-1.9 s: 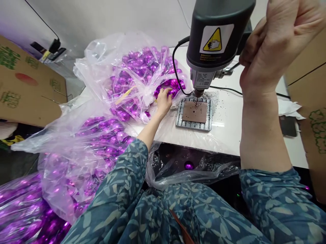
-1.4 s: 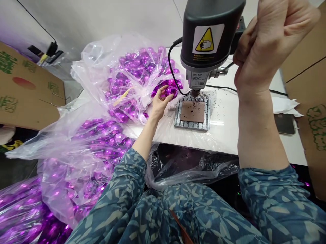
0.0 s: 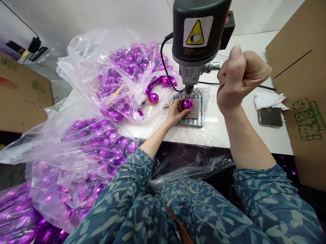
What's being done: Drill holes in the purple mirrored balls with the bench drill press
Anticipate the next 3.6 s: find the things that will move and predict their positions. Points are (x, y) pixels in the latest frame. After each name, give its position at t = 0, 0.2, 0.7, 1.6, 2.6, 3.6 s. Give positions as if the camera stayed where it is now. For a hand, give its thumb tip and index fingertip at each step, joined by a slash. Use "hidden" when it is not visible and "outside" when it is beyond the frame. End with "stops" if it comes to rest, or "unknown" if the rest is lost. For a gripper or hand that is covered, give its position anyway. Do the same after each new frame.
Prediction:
drill press feed lever with red knob: (222, 68) (219, 70) (219, 72) (226, 55) (226, 55) (219, 69)
purple mirrored ball: (154, 98) (154, 98) (154, 98) (155, 96) (186, 101) (187, 104)
left hand: (191, 110)/(186, 100) (191, 110)/(185, 100) (191, 110)/(186, 100) (164, 96)/(157, 91) (188, 104)/(182, 97) (191, 110)/(186, 101)
right hand: (236, 48)/(230, 82) (232, 63)/(227, 88) (223, 72)/(223, 94) outside/(257, 14) outside/(257, 20) (234, 56)/(232, 86)

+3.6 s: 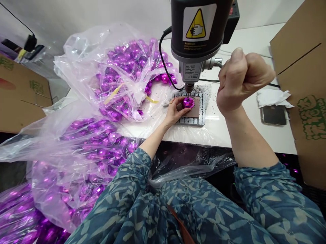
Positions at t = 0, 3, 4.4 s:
drill press feed lever with red knob: (223, 66) (230, 62) (229, 61)
purple mirrored ball: (188, 103) (203, 99) (184, 102)
right hand: (240, 51)/(235, 83) (245, 36)/(231, 76) (252, 34)/(230, 74)

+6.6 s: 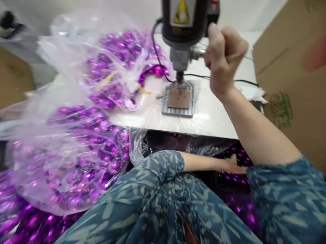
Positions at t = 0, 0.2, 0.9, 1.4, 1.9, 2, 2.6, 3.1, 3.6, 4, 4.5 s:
drill press feed lever with red knob: (206, 53) (205, 47) (206, 48) (205, 47) (204, 47) (204, 47) (205, 48) (205, 47) (205, 48) (205, 46) (209, 39)
purple mirrored ball: hidden hidden hidden (151, 74) (164, 91) (164, 92) (169, 90) (175, 90) (178, 92) (178, 91) (180, 93)
right hand: (216, 20)/(215, 54) (214, 20)/(214, 58) (219, 19)/(218, 62) (220, 17)/(219, 62) (222, 16)/(217, 59) (222, 15)/(219, 59) (222, 17)/(219, 58) (222, 17)/(219, 60) (222, 18)/(220, 60) (221, 7)/(215, 55) outside/(233, 8)

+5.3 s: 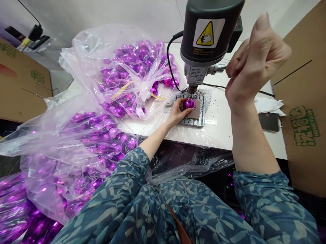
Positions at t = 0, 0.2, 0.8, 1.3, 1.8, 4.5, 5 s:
drill press feed lever with red knob: (228, 67) (226, 70) (223, 74) (223, 76) (224, 75) hidden (233, 53)
right hand: (274, 14)/(241, 67) (259, 38)/(231, 82) (239, 65)/(227, 94) (229, 80)/(225, 98) (234, 72)/(227, 94) unknown

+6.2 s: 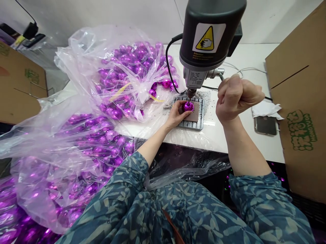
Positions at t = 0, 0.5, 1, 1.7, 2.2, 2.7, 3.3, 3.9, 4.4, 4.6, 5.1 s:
drill press feed lever with red knob: (223, 79) (222, 79) (230, 65) (230, 64) (231, 63) (231, 64) (231, 65) (231, 68) (227, 75) (225, 77) (222, 80)
purple mirrored ball: (189, 107) (189, 107) (180, 113) hidden hidden hidden hidden hidden hidden hidden hidden
purple mirrored ball: hidden hidden hidden hidden (162, 92) (176, 101) (186, 103) (188, 107) stops
right hand: (237, 76)/(227, 102) (230, 79)/(225, 101) outside/(263, 31) outside/(255, 44) outside/(260, 43) outside/(257, 40) outside/(259, 36) outside/(251, 55) (248, 58)/(233, 91) (241, 64)/(231, 93) (223, 86)/(227, 102)

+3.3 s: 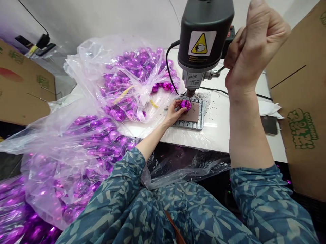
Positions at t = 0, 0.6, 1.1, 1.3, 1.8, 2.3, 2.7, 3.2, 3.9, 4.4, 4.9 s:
drill press feed lever with red knob: (226, 66) (225, 69) (221, 76) (220, 78) (219, 80) (226, 65) (227, 63) (227, 61) (227, 62) stops
purple mirrored ball: (186, 104) (188, 108) (188, 107) (189, 108) (189, 107) (187, 108) (179, 152) hidden hidden hidden hidden
purple mirrored ball: hidden hidden hidden hidden hidden hidden hidden (173, 89) (169, 99) (177, 105) (185, 105)
left hand: (189, 107)/(183, 102) (191, 113)/(187, 104) (191, 113)/(187, 104) (191, 113)/(187, 104) (191, 113)/(187, 104) (190, 113)/(185, 104) (184, 135)/(181, 130) (177, 92)/(176, 88) (163, 95)/(165, 94) (177, 104)/(174, 99) (187, 106)/(183, 100)
right hand: outside/(249, 40) (281, 4)/(244, 57) (238, 59)/(229, 90) (233, 65)/(227, 93) (219, 86)/(225, 102) outside/(248, 39) outside/(251, 29) outside/(251, 33) outside/(251, 30) outside/(251, 28) outside/(253, 27)

